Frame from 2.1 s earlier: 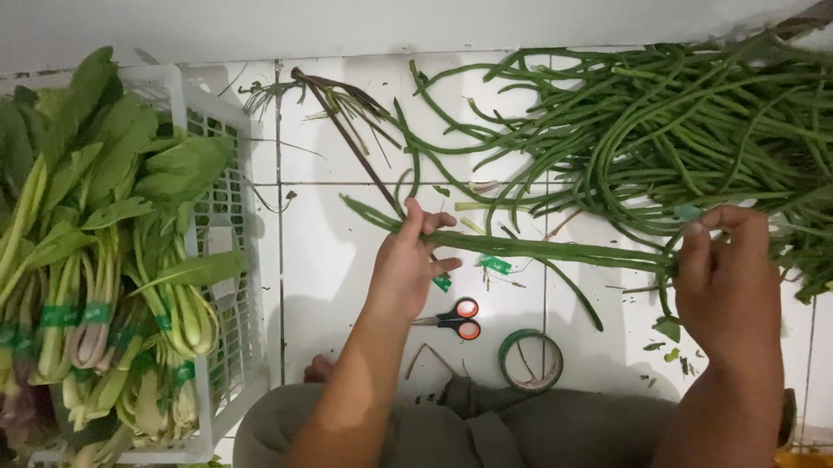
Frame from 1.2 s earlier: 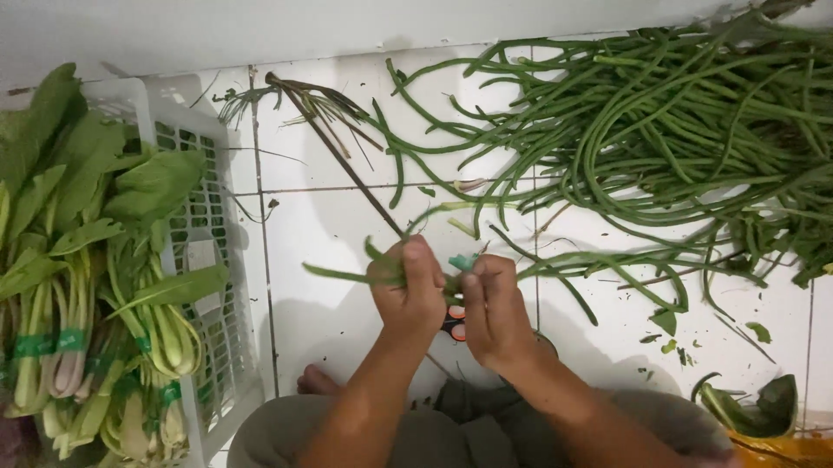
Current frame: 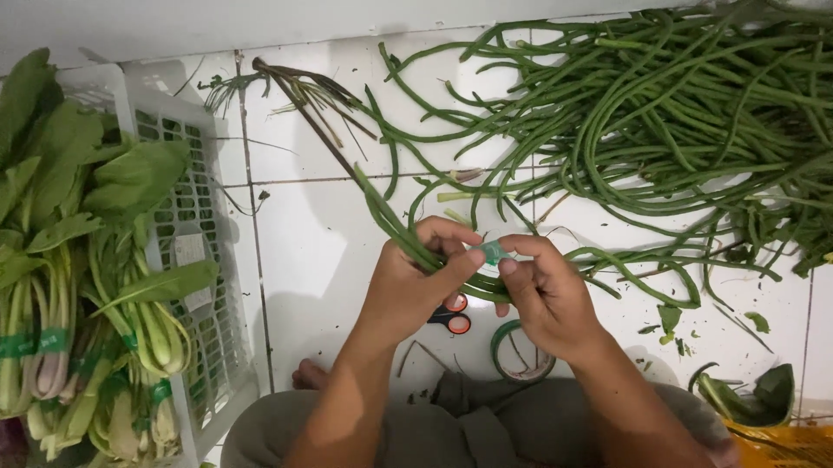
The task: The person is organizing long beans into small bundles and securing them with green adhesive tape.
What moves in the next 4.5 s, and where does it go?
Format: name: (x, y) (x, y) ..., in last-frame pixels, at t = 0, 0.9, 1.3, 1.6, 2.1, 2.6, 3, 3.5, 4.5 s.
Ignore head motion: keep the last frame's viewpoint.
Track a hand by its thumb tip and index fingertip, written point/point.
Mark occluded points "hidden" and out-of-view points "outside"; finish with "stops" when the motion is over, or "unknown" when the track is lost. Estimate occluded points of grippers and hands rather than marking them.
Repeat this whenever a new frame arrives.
strip of green tape: (491, 252) (490, 252) (486, 257) (494, 263) (503, 254) (483, 246) (496, 265) (503, 270) (483, 253)
left hand: (478, 256)/(476, 244) (477, 268)/(475, 268) (466, 260)/(466, 266) (460, 259)/(463, 258) (467, 262)/(476, 255) (460, 249)/(475, 251) (474, 261)/(491, 281) (479, 266)/(496, 283) (457, 247)/(472, 262)
right hand: (511, 263)/(493, 244) (505, 260)/(499, 246) (507, 274)/(499, 254) (533, 272)/(520, 238) (545, 243)/(519, 240) (508, 277)/(527, 216) (503, 283)/(506, 217) (509, 275)/(503, 265) (507, 269)/(518, 260)

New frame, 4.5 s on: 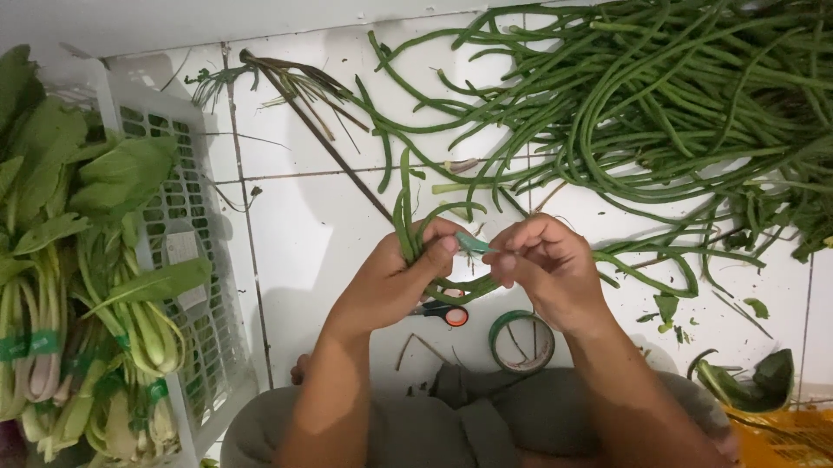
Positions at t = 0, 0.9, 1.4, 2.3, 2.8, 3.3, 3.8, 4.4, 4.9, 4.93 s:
bundle of long green beans: (476, 286) (477, 282) (475, 266) (525, 271) (496, 267) (495, 277) (495, 286) stops
strip of green tape: (474, 244) (502, 219) (514, 212) (581, 215) (497, 250) (491, 277) (493, 288) stops
left hand: (447, 239)/(463, 254) (442, 228)/(448, 243) (458, 291)/(412, 271) (476, 284)/(477, 269) (465, 294)/(469, 281) (456, 321)/(486, 302) (474, 308)/(484, 294) (474, 297)/(478, 293) (450, 298)/(466, 290) (451, 297)/(466, 290)
right hand: (499, 260)/(510, 252) (506, 231)/(505, 231) (518, 234)/(526, 226) (582, 237)/(595, 233) (511, 272)/(520, 271) (505, 292)/(521, 288) (509, 308)/(510, 297) (504, 299)/(493, 285) (498, 306)/(492, 285) (498, 307)/(491, 286)

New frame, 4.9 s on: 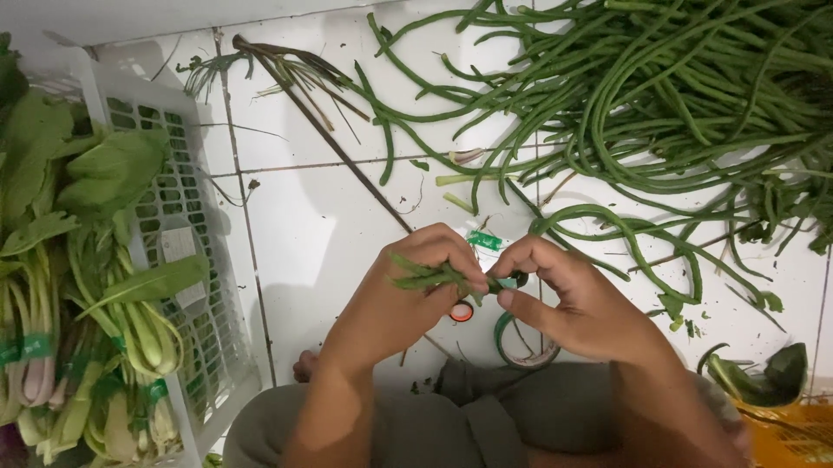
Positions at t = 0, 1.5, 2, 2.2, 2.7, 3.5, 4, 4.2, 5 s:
bundle of long green beans: (501, 281) (495, 259) (502, 259) (502, 259) (505, 260) (489, 258) (492, 261) stops
strip of green tape: (495, 283) (480, 249) (485, 248) (484, 248) (484, 244) (489, 254) (497, 257) (501, 266) (491, 266)
left hand: (458, 294)/(474, 287) (465, 243)/(451, 242) (464, 256)/(451, 243) (463, 254)/(448, 242) (470, 260)/(454, 247) (480, 264)/(458, 249) (493, 267)/(473, 261) (494, 279)/(471, 267) (494, 283)/(460, 268)
right hand: (505, 304)/(498, 281) (493, 264)/(481, 255) (493, 275)/(491, 242) (489, 272)/(491, 241) (494, 257)/(489, 253) (496, 255)/(492, 252) (506, 263)/(502, 258) (509, 270)/(508, 262) (508, 277)/(499, 267)

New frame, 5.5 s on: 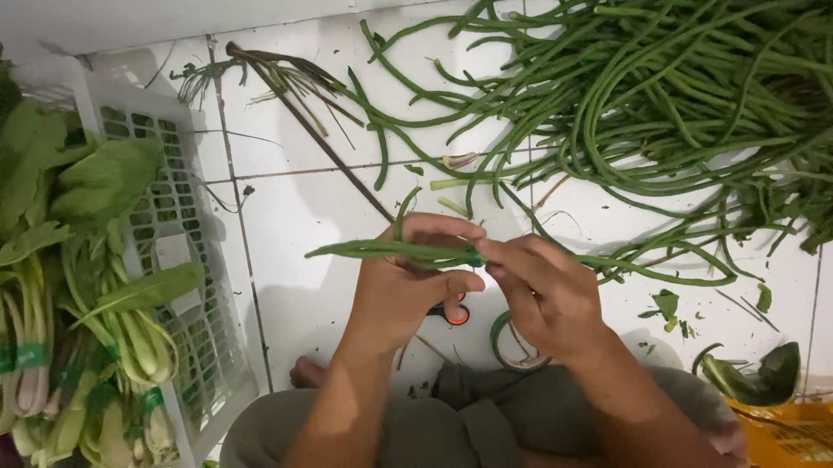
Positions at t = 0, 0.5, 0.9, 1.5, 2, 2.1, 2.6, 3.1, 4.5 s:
bundle of long green beans: (476, 259) (473, 265) (436, 267) (358, 286) (290, 292) (309, 286) (192, 420) outside outside
strip of green tape: (475, 259) (432, 255) (260, 229) (184, 258) (100, 290) (136, 274) outside hidden hidden
left hand: (483, 280)/(465, 233) (433, 256)/(424, 247) (257, 245)/(246, 202) (43, 300)/outside (108, 313)/(31, 246) (105, 289)/(72, 232) outside unknown
right hand: (499, 260)/(478, 240) (502, 286)/(493, 272) (537, 281)/(545, 277) (594, 260)/(634, 220) (556, 263)/(571, 189) (543, 258)/(554, 188) (476, 277)/(480, 220) (479, 296)/(478, 239) (438, 313)/(435, 292)

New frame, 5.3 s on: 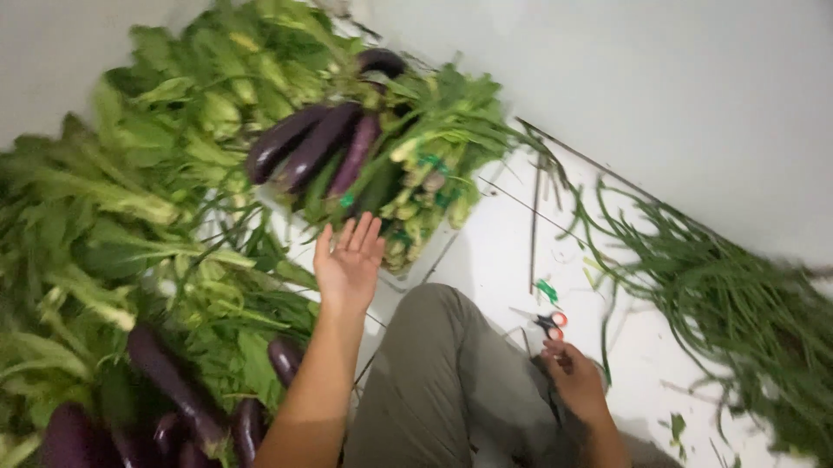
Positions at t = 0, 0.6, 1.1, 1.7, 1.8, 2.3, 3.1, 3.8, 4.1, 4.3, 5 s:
short dark green bean: (607, 325) (657, 323) (683, 298) hidden hidden hidden hidden hidden hidden hidden hidden
left hand: (327, 230)/(353, 220) (582, 268)/(574, 251) (639, 290)/(631, 306) (624, 277)/(620, 277) (624, 278)/(621, 277) (628, 286)/(626, 285) (624, 276)/(621, 287) (610, 251)/(607, 251) (609, 239)/(606, 237) (608, 235)/(604, 234) (568, 199)/(589, 208)
right hand: (546, 359)/(545, 347) (625, 334)/(637, 332) (641, 317)/(633, 316) (703, 327)/(710, 320) (671, 318)/(680, 304) (626, 301)/(635, 286) (651, 301)/(651, 292) (626, 306)/(622, 298) (653, 270)/(657, 259) (656, 259)/(654, 257) (737, 299)/(742, 289)

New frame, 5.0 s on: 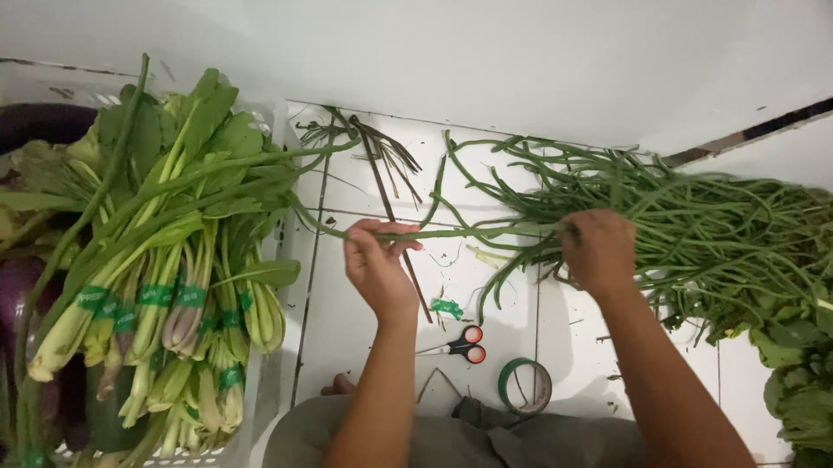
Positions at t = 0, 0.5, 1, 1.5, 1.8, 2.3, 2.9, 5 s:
long green bean: (475, 233) (528, 268) (534, 287) (530, 331) (562, 334) (519, 331) (569, 336) (579, 335)
long green bean: (501, 276) (501, 276) (501, 276) (501, 276) (489, 292) (502, 246) (483, 262) (601, 313)
left hand: (346, 231)/(380, 223) (269, 269)/(311, 259) (389, 226)/(419, 230) (421, 229)/(440, 222) (415, 226)/(433, 218) (426, 232)/(439, 224) (454, 234)/(474, 241) (357, 237)/(361, 235)

